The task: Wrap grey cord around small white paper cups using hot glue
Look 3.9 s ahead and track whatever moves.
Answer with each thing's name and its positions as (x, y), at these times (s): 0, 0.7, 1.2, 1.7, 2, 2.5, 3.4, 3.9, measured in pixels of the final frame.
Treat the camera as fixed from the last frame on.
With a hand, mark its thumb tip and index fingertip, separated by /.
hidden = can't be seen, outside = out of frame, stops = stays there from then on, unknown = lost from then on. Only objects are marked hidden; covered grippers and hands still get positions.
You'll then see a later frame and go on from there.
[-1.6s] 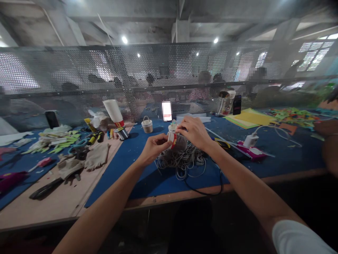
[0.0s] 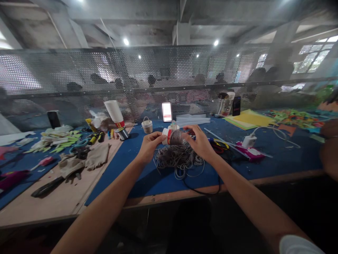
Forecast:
white paper cup with red band, partly cord-wrapped: (172, 137) (175, 141) (176, 141) (176, 142) (176, 143) (177, 143) (174, 139) (172, 136)
left hand: (166, 136)/(166, 139) (172, 141)/(170, 144) (172, 142)/(170, 145) (172, 142)/(170, 146) (172, 142)/(171, 146) (172, 143)/(171, 146) (171, 140)/(171, 142) (168, 136)/(168, 137)
right hand: (183, 135)/(183, 129) (183, 136)/(183, 136) (180, 132)/(179, 131) (181, 131)/(181, 131) (180, 132)/(180, 132) (179, 133)/(178, 133) (185, 135)/(183, 132) (184, 141)/(184, 142)

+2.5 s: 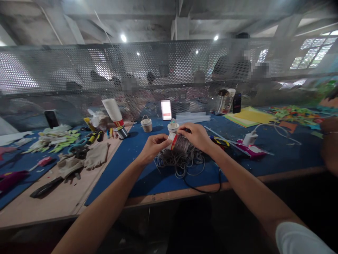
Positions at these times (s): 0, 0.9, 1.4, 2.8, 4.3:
white paper cup with red band, partly cord-wrapped: (177, 142) (174, 138) (172, 134) (174, 135) (168, 135)
left hand: (172, 141)/(171, 145) (171, 139)/(171, 140) (167, 135)/(168, 136) (169, 137)/(169, 138) (164, 136)/(165, 136)
right hand: (179, 131)/(178, 132) (185, 134)/(183, 130) (185, 140)/(184, 140) (187, 139)/(188, 137) (208, 139)/(214, 146)

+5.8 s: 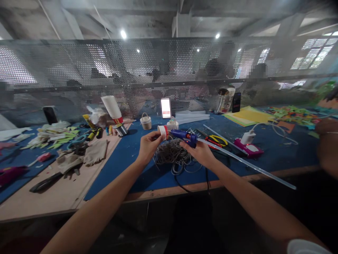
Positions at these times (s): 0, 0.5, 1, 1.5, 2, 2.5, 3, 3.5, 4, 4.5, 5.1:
blue hot glue gun: (185, 137) (185, 137) (184, 137) (185, 137) (185, 137) (184, 137) (184, 139) (184, 139) (184, 140) (185, 137) (197, 130)
right hand: (181, 143)/(184, 144) (181, 143)/(183, 140) (181, 143)/(184, 141) (181, 143)/(184, 141) (181, 143)/(184, 140) (181, 143)/(184, 141) (181, 145)/(184, 143) (180, 145)/(183, 144) (180, 146)/(184, 145) (182, 143)/(184, 146) (192, 133)/(192, 141)

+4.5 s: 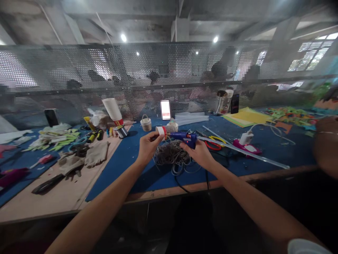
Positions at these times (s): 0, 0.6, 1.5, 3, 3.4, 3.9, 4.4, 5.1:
white paper cup with red band, partly cord-wrapped: (164, 131) (167, 131) (167, 131) (166, 133) (167, 134) (169, 136) (169, 138) (172, 140)
blue hot glue gun: (185, 138) (196, 131) (201, 140) (207, 140) stops
left hand: (164, 136)/(164, 134) (164, 135)/(164, 133) (164, 135)/(164, 133) (166, 138)/(167, 137) (167, 139)/(167, 139) (167, 139)/(168, 139) (168, 140)/(168, 140) (170, 142)/(170, 142)
right hand: (181, 144)/(184, 147) (191, 134)/(191, 142) (199, 140)/(209, 147) (173, 129)/(172, 129) (173, 128)/(173, 128) (174, 129)/(174, 129) (174, 129)/(175, 129) (173, 131)/(175, 132)

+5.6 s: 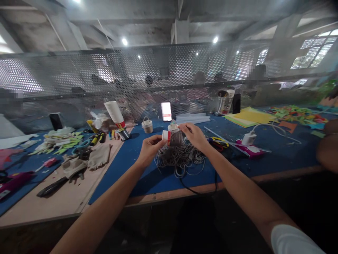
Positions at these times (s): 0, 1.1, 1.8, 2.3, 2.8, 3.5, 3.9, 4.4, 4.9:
blue hot glue gun: (210, 141) (210, 141) (210, 141) (210, 141) (210, 141) (210, 141) (205, 142) (206, 131) (191, 124)
right hand: (180, 126)/(179, 129) (177, 134)/(176, 134) (176, 133)/(176, 133) (176, 134)/(176, 133) (177, 132)/(177, 132) (209, 134)/(209, 135) (202, 142)/(210, 150) (207, 133)/(206, 138) (188, 133)/(184, 134)

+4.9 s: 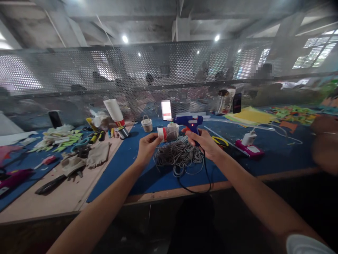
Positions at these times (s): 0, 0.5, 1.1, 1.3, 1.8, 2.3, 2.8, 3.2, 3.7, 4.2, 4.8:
blue hot glue gun: (190, 123) (182, 137) (183, 138) (183, 138) (183, 138) (183, 138) (183, 139) stops
right hand: (187, 132)/(183, 133) (181, 145)/(182, 145) (181, 145)/(183, 142) (181, 146)/(183, 142) stops

